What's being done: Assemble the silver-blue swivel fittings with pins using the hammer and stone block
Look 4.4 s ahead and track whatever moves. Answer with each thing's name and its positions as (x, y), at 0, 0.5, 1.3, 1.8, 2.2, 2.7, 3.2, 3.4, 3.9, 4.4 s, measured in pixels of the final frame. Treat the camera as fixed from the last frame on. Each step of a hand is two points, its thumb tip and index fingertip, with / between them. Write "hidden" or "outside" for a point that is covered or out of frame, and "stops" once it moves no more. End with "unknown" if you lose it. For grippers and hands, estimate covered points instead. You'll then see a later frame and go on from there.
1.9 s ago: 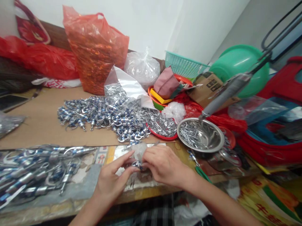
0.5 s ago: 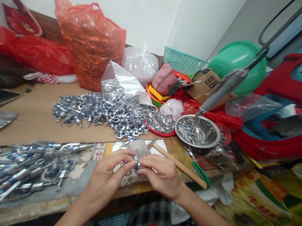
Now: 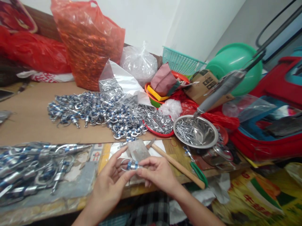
wooden-handled hammer: (174, 162) (174, 162) (174, 162) (174, 162) (174, 162) (165, 154) (159, 161) (158, 155) (174, 161) (174, 161)
silver-blue swivel fitting: (133, 166) (134, 168) (133, 167) (132, 168) (133, 167) (133, 168) (134, 168) (134, 168) (138, 167) (139, 165)
left hand: (133, 168)/(126, 148) (136, 165)/(132, 143) (134, 167)/(131, 142) (133, 168)/(131, 143) (134, 168)/(131, 143) (134, 167)/(131, 143) (134, 166)/(130, 142) (134, 167)/(133, 148) (135, 161)/(135, 166) (135, 163)/(135, 156)
right hand: (137, 166)/(137, 166) (155, 128)/(153, 125) (142, 159)/(136, 162) (134, 162)/(130, 161) (133, 159)/(131, 162) (167, 158)/(165, 154) (166, 173)/(153, 159) (162, 163)/(156, 150) (159, 130)/(155, 130) (151, 141)/(149, 140)

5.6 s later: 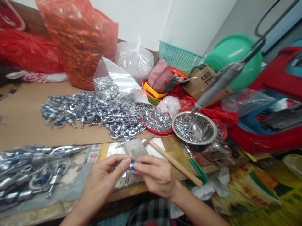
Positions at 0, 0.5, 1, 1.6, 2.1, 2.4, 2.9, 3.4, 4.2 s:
wooden-handled hammer: (174, 161) (174, 161) (174, 161) (174, 161) (162, 152) (161, 150) (158, 155) (171, 166) (171, 166)
left hand: (131, 163)/(132, 159) (132, 159)/(128, 143) (130, 160)/(124, 141) (130, 161)/(125, 141) (130, 160)/(124, 141) (130, 160)/(124, 141) (130, 160)/(129, 149) (134, 164)/(134, 166) (133, 167)/(133, 154)
right hand: (141, 171)/(131, 169) (161, 126)/(158, 122) (151, 135)/(148, 135) (130, 158)/(126, 157) (163, 156)/(162, 150) (167, 163)/(160, 149) (162, 163)/(157, 150) (160, 128)/(159, 127) (138, 160)/(134, 162)

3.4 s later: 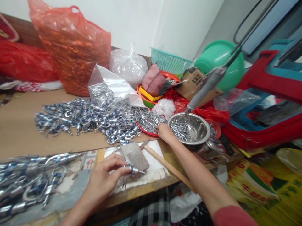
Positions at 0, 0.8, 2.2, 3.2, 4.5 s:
wooden-handled hammer: (166, 164) (166, 164) (166, 164) (166, 164) (157, 156)
left hand: (130, 167)/(131, 170) (130, 171)/(130, 158) (127, 164)/(129, 167) (128, 167)/(126, 147) (127, 168)/(126, 148)
right hand: (156, 130)/(155, 129) (134, 163)/(130, 165) (141, 177)/(131, 172) (155, 130)/(152, 127) (157, 157)/(157, 153)

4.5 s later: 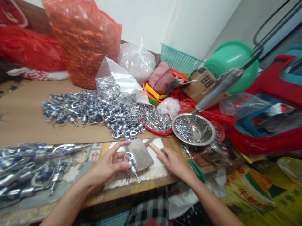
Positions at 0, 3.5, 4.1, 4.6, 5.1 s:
wooden-handled hammer: (161, 153) (177, 164) stops
handful of silver-blue hook fittings: (59, 109) (59, 109) (59, 109) (73, 113) (92, 139)
left hand: (134, 163)/(132, 143) outside (14, 133)/(19, 125) (71, 96)/(70, 94) (88, 125)/(82, 121)

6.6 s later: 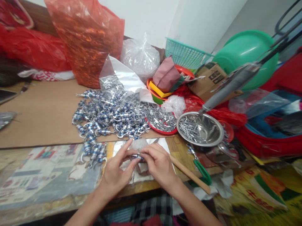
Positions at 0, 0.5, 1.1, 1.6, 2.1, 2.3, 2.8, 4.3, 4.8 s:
wooden-handled hammer: (182, 167) (182, 167) (182, 167) (182, 167) (182, 167) (182, 167) (182, 167) hidden (167, 155)
silver-blue swivel fitting: (138, 157) (139, 158) (140, 159) (140, 169) (140, 166) (137, 164) (137, 163) stops
left hand: (137, 160)/(132, 139) (137, 159)/(140, 152) (136, 162)/(140, 164) (137, 166)/(140, 168) (138, 166)/(128, 146) (136, 160)/(127, 141) (137, 155)/(130, 135) (134, 159)/(130, 139) (134, 159)/(129, 140)
right hand: (144, 153)/(139, 155) (143, 155)/(137, 158) (149, 170)/(139, 168) (139, 171)/(139, 167) (150, 152)/(148, 153) (163, 127)/(160, 125) (168, 123)/(165, 122) (135, 155)/(130, 153) (170, 152)/(169, 146)

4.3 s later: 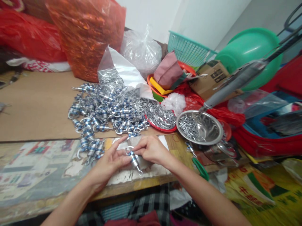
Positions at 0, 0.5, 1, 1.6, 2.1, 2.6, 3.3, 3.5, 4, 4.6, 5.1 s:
wooden-handled hammer: hidden (167, 153) (165, 152) (166, 161) (156, 149) (171, 149) (186, 165) stops
silver-blue swivel fitting: (134, 160) (135, 160) (134, 160) (134, 161) (140, 158) (139, 153) (141, 157) (143, 157) (141, 156) (144, 161) (143, 160)
left hand: (133, 157)/(129, 136) (134, 157)/(128, 137) (134, 156)/(127, 137) (134, 156)/(131, 140) (137, 159)/(134, 153) (137, 153)/(135, 150) (137, 158)/(139, 152) (139, 158)/(139, 147) (139, 159)/(143, 151) (139, 161)/(142, 157) (140, 159)/(142, 159)
right hand: (134, 152)/(129, 150) (170, 150)/(168, 144) (172, 166)/(166, 149) (155, 165)/(161, 144) (147, 166)/(150, 138) (168, 149)/(166, 143) (162, 121)/(158, 118) (160, 125)/(157, 124) (143, 156)/(142, 156) (151, 167)/(147, 163) (154, 173)/(144, 168)

